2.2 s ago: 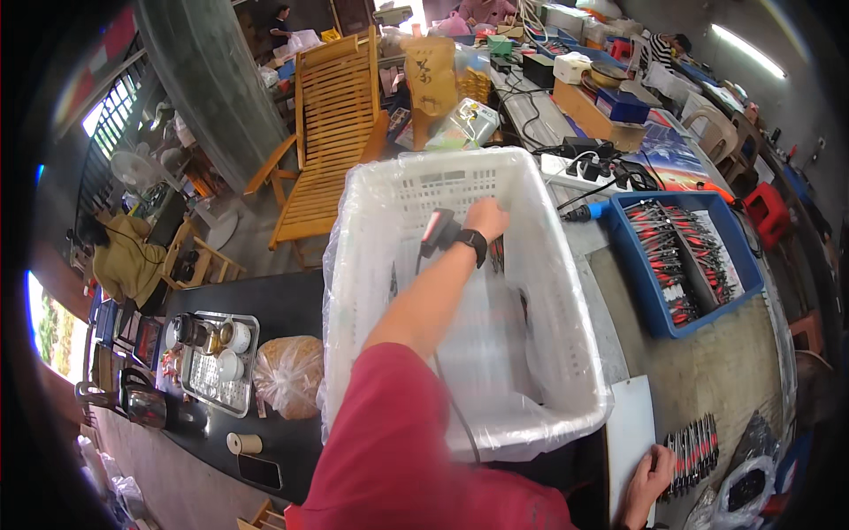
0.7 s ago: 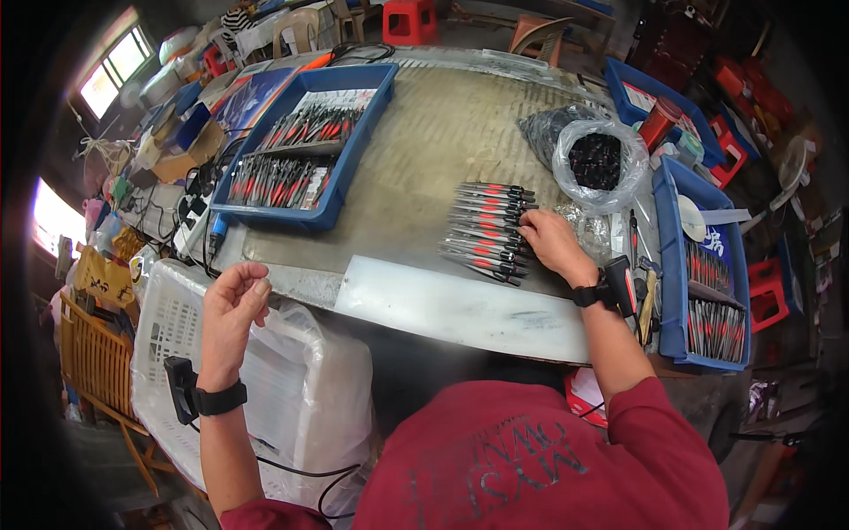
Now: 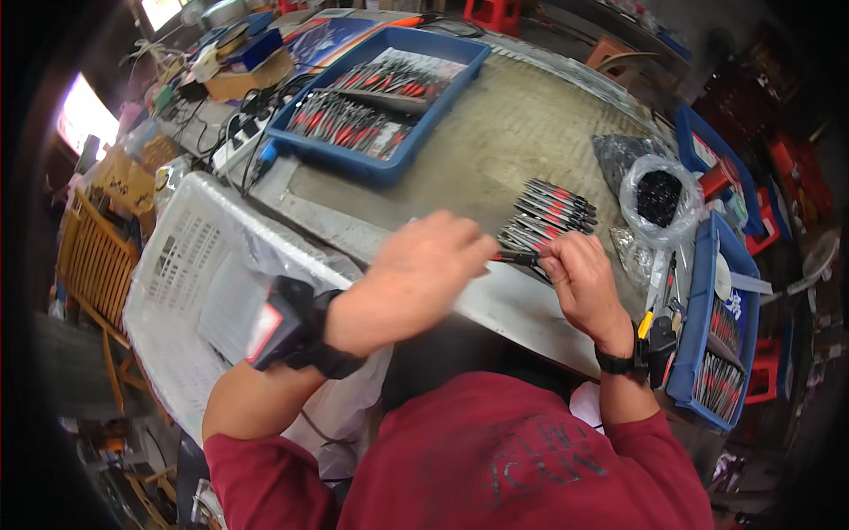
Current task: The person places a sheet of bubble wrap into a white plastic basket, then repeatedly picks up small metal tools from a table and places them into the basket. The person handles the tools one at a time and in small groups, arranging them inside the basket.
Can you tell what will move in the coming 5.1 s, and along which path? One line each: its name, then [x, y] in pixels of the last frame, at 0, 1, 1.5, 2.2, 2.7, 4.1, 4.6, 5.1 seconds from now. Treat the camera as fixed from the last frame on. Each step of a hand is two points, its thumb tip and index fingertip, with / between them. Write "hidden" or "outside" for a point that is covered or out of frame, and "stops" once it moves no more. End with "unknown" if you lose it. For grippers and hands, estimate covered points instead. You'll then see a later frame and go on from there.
metal tool with red and black grip: [511, 257] [231, 251] [256, 258] [256, 260] hidden hidden hidden [241, 265]
metal tool with red and black grip: [523, 246] [523, 246] [523, 246] [523, 246] [523, 246] [514, 263] [267, 131] [213, 252]
left hand: [472, 271]/[482, 252] [231, 256]/[234, 263] [253, 257]/[256, 266] [248, 263]/[249, 266] [225, 255]/[230, 256] [474, 259]/[488, 240] [281, 153]/[281, 146] [221, 252]/[223, 258]
right hand: [543, 262]/[550, 259] [520, 276]/[515, 264] [526, 278]/[522, 271] [526, 280]/[520, 273] [511, 285]/[505, 272] [551, 278]/[562, 270] [535, 276]/[537, 248] [528, 286]/[523, 272]

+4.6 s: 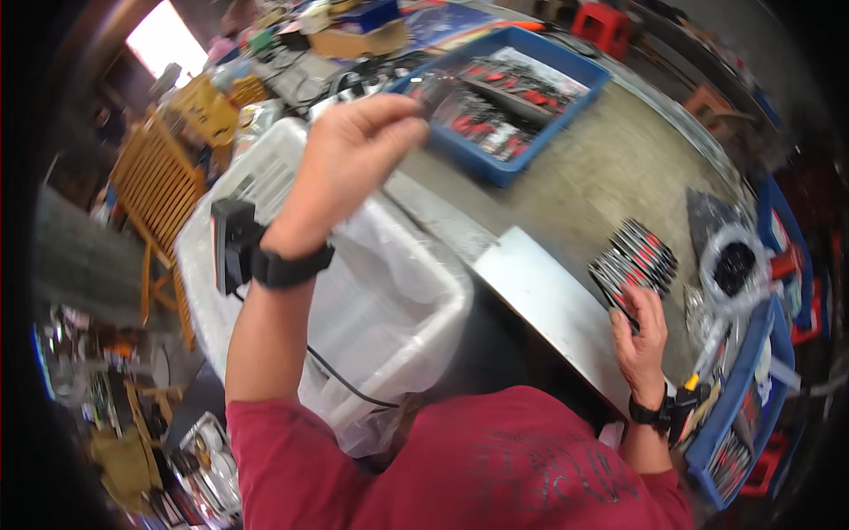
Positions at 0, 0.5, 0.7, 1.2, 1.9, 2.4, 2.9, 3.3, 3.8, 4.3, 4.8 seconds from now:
metal tool with red and black grip: [422, 101] [294, 202] [311, 221] stops
metal tool with red and black grip: [612, 293] [612, 293] [612, 293] [612, 293] [612, 293] [612, 293] [612, 293] [612, 293] [612, 293] [623, 331] hidden
left hand: [421, 128]/[418, 120] [298, 203]/[299, 209] [311, 221]/[311, 230] [322, 222]/[320, 231] [317, 225]/[314, 231] [310, 181]/[312, 184] [398, 198]/[400, 195] [445, 234]/[444, 223] [465, 253]/[465, 240] [577, 354]/[582, 342] [374, 135]/[373, 121]
right hand: [617, 314]/[627, 288] [601, 320]/[601, 305] [605, 320]/[603, 307] [611, 323]/[609, 313] [608, 322]/[607, 310] [606, 319]/[606, 306] [666, 315]/[669, 305] [650, 310]/[653, 304] [664, 303]/[665, 302] [637, 347]/[642, 346] [617, 318]/[616, 308]

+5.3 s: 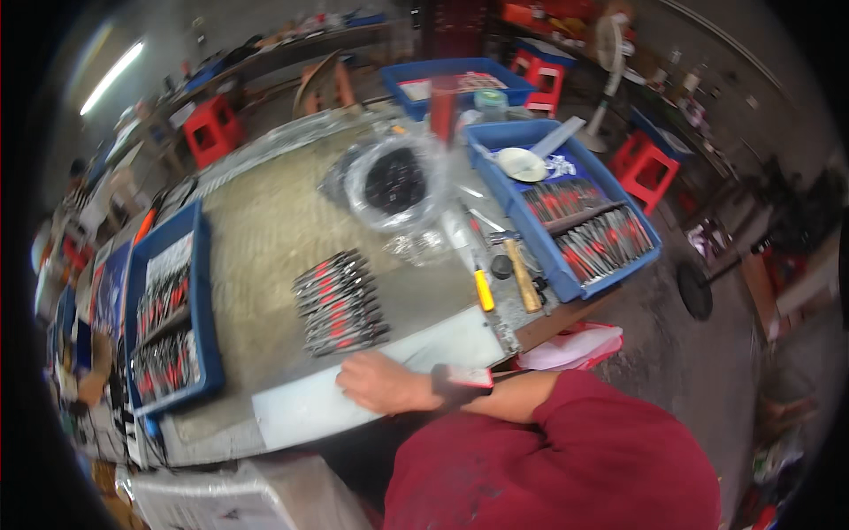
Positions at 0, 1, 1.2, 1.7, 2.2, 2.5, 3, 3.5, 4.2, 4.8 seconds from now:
metal tool with red and black grip: hidden outside [224, 517] [234, 510] [235, 509] [235, 512] [232, 514] [231, 515] hidden hidden
left hand: [172, 500]/[174, 500] outside [227, 523]/[233, 526] [230, 514]/[238, 517] [232, 512]/[239, 514] [231, 512]/[237, 515] [228, 513]/[231, 516] [219, 520]/[224, 520] [156, 493]/[161, 493] [196, 477]/[198, 474]
right hand: [352, 393]/[353, 388] [364, 375]/[358, 370] [371, 363]/[364, 359] [375, 359]/[369, 354] [376, 359]/[373, 353] [375, 361]/[374, 355] [374, 361]/[374, 356] [375, 362]/[370, 357] [377, 333]/[372, 327] [374, 314]/[376, 308]

